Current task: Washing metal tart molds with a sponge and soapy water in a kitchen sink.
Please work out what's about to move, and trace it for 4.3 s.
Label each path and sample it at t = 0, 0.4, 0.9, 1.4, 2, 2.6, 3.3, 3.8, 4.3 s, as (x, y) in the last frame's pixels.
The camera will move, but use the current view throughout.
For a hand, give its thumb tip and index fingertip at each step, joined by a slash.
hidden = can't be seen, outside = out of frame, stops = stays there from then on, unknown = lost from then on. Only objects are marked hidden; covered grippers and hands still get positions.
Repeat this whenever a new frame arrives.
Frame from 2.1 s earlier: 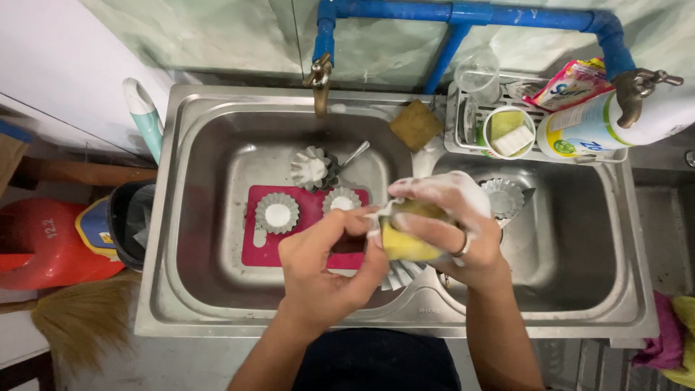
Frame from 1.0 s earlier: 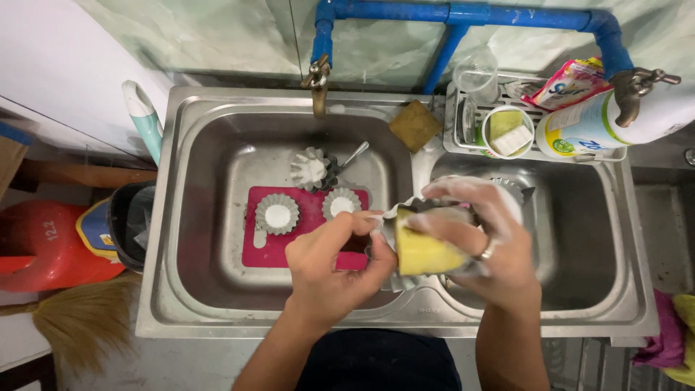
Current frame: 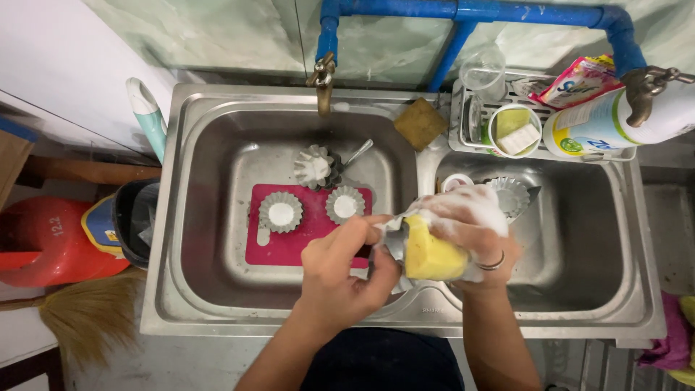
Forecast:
large fluted metal tart mold: (400, 248) (403, 245) (385, 239) (396, 253) (396, 260) (387, 252) (391, 261) (391, 254) (367, 247)
yellow and green soapy sponge: (432, 250) (481, 229) (414, 232) (404, 239) (416, 243) (403, 249) (445, 226) (447, 191) (399, 246)
left hand: (377, 249)/(375, 247) (363, 235)/(362, 237) (353, 226)/(355, 178) (364, 243)/(377, 208) (376, 255)/(385, 217) (352, 249)/(368, 209) (363, 256)/(371, 227) (355, 261)/(356, 234) (338, 250)/(345, 227)
right hand: (427, 241)/(430, 233) (446, 216)/(470, 214) (397, 241)/(401, 215) (386, 242)/(395, 217) (402, 240)/(427, 226) (397, 270)/(392, 230) (508, 240)/(460, 194) (414, 194)/(451, 178) (405, 236)/(421, 204)

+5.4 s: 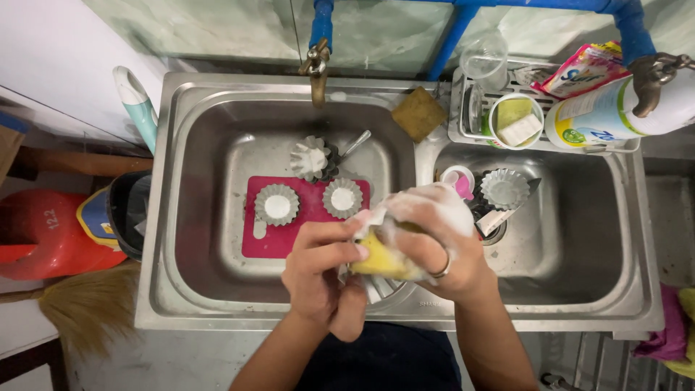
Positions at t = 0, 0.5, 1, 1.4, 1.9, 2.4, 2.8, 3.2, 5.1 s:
yellow and green soapy sponge: (382, 252) (395, 263) (416, 252) (392, 254) (396, 252) (468, 218) (477, 218) (409, 257) (420, 255)
left hand: (350, 277)/(358, 251) (361, 279)/(369, 255) (358, 272)/(367, 244) (342, 265)/(351, 231) (357, 279)/(365, 243) (355, 276)/(359, 249) (345, 270)/(350, 239) (342, 274)/(341, 245) (350, 273)/(355, 242)
right hand: (380, 261)/(388, 233) (388, 256)/(405, 237) (418, 235)/(405, 213) (379, 277)/(384, 240) (386, 262)/(411, 242) (496, 234)/(454, 186) (462, 243)/(476, 208) (408, 281)/(399, 238) (412, 287)/(421, 235)

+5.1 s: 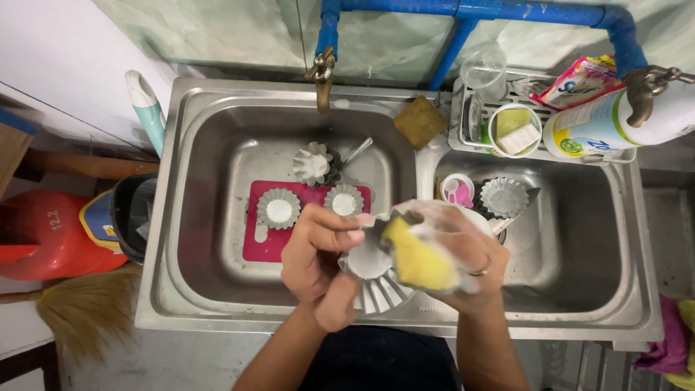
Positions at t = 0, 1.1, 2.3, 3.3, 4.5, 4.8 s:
large fluted metal tart mold: (377, 263) (378, 259) (380, 271) (399, 274) (399, 265) (412, 245)
yellow and green soapy sponge: (419, 256) (460, 214) (397, 254) (489, 239) (465, 223) (480, 185)
left hand: (351, 272)/(357, 241) (346, 277)/(345, 246) (356, 280)/(358, 271) (363, 292)/(360, 264) (374, 284)/(374, 228) (389, 284)/(398, 186)
right hand: (411, 288)/(421, 237) (506, 247)/(466, 203) (387, 262)/(403, 233) (537, 248)/(432, 205) (422, 223)/(476, 207) (448, 182)/(492, 166)

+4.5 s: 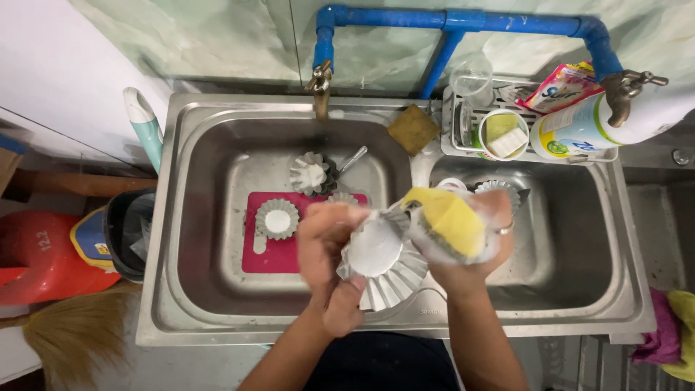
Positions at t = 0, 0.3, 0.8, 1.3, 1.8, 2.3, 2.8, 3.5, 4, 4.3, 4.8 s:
large fluted metal tart mold: (382, 258) (394, 240) (386, 225) (384, 242) (391, 241) (386, 241) (377, 240) (381, 247) (361, 227) (359, 228) (382, 240)
yellow and green soapy sponge: (447, 220) (457, 182) (469, 195) (410, 232) (429, 223) (443, 212) (428, 227) (419, 214) (447, 189) (402, 216) (403, 225)
left hand: (359, 277)/(358, 225) (374, 277)/(379, 185) (363, 267)/(363, 188) (392, 289)/(375, 206) (394, 290)/(382, 210) (384, 291)/(371, 211) (371, 291)/(354, 205) (381, 292)/(360, 217) (355, 272)/(326, 207) (364, 269)/(329, 209) (388, 281)/(359, 206)
right hand: (407, 223)/(457, 205) (427, 180)/(466, 164) (439, 210)/(480, 181) (390, 244)/(413, 207) (403, 225)/(442, 213) (411, 200)/(455, 197) (401, 238)/(434, 209) (388, 224)/(438, 203) (428, 185)/(448, 169) (380, 232)/(397, 180) (387, 245)/(397, 208)

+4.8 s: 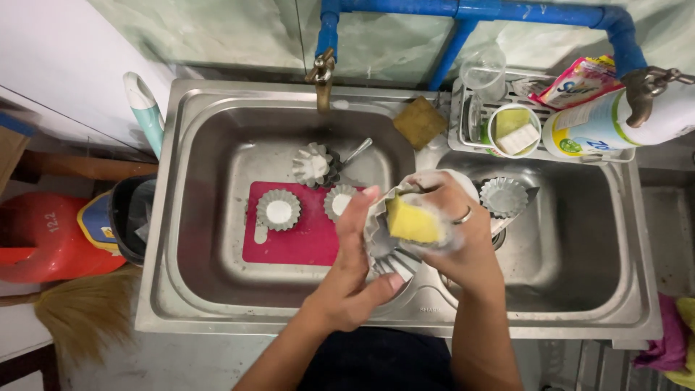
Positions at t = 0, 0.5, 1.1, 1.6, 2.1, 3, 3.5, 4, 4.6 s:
large fluted metal tart mold: (391, 235) (396, 247) (407, 251) (404, 238) (406, 250) (404, 227) (392, 229) (400, 245) (416, 250)
yellow and green soapy sponge: (414, 220) (421, 226) (461, 231) (481, 223) (431, 232) (523, 175) (441, 214) (421, 223) (457, 218)
left hand: (396, 277)/(369, 198) (395, 283)/(392, 207) (397, 289)/(416, 217) (394, 277)/(394, 201) (402, 284)/(413, 214) (405, 275)/(375, 207) (405, 275)/(376, 219) (417, 283)/(400, 239) (429, 290)/(419, 251)
right hand: (396, 241)/(409, 202) (409, 237)/(431, 209) (448, 204)/(456, 224) (499, 240)/(487, 190) (411, 241)/(438, 203) (500, 182)/(495, 179) (416, 223)/(443, 193) (406, 240)/(414, 198) (451, 226)/(471, 195)

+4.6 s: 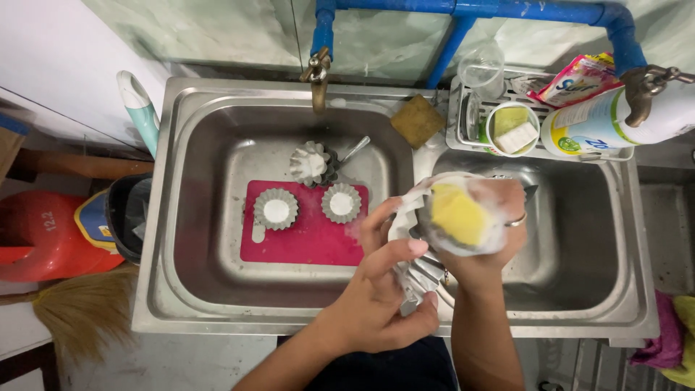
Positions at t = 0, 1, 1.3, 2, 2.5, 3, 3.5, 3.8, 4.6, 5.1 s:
large fluted metal tart mold: (415, 248) (413, 251) (415, 250) (407, 261) (389, 245) (400, 264) (411, 264) (410, 262) (408, 263) (417, 256)
yellow and green soapy sponge: (456, 215) (447, 226) (465, 218) (449, 206) (441, 220) (417, 248) (448, 246) (457, 225) (430, 240) (484, 204)
left hand: (429, 288)/(418, 249) (428, 289)/(416, 258) (430, 289)/(415, 259) (428, 311)/(388, 244) (417, 284)/(366, 245) (429, 290)/(396, 277) (438, 292)/(421, 292) (437, 296)/(406, 276) (434, 290)/(400, 271) (440, 293)/(396, 268)
right hand: (450, 224)/(471, 192) (407, 215)/(446, 198) (424, 218)/(474, 194) (437, 235)/(453, 180) (423, 233)/(440, 192) (406, 242)/(409, 223) (430, 263)/(444, 226) (508, 251)/(459, 187) (417, 253)/(424, 220) (452, 223)/(505, 195)

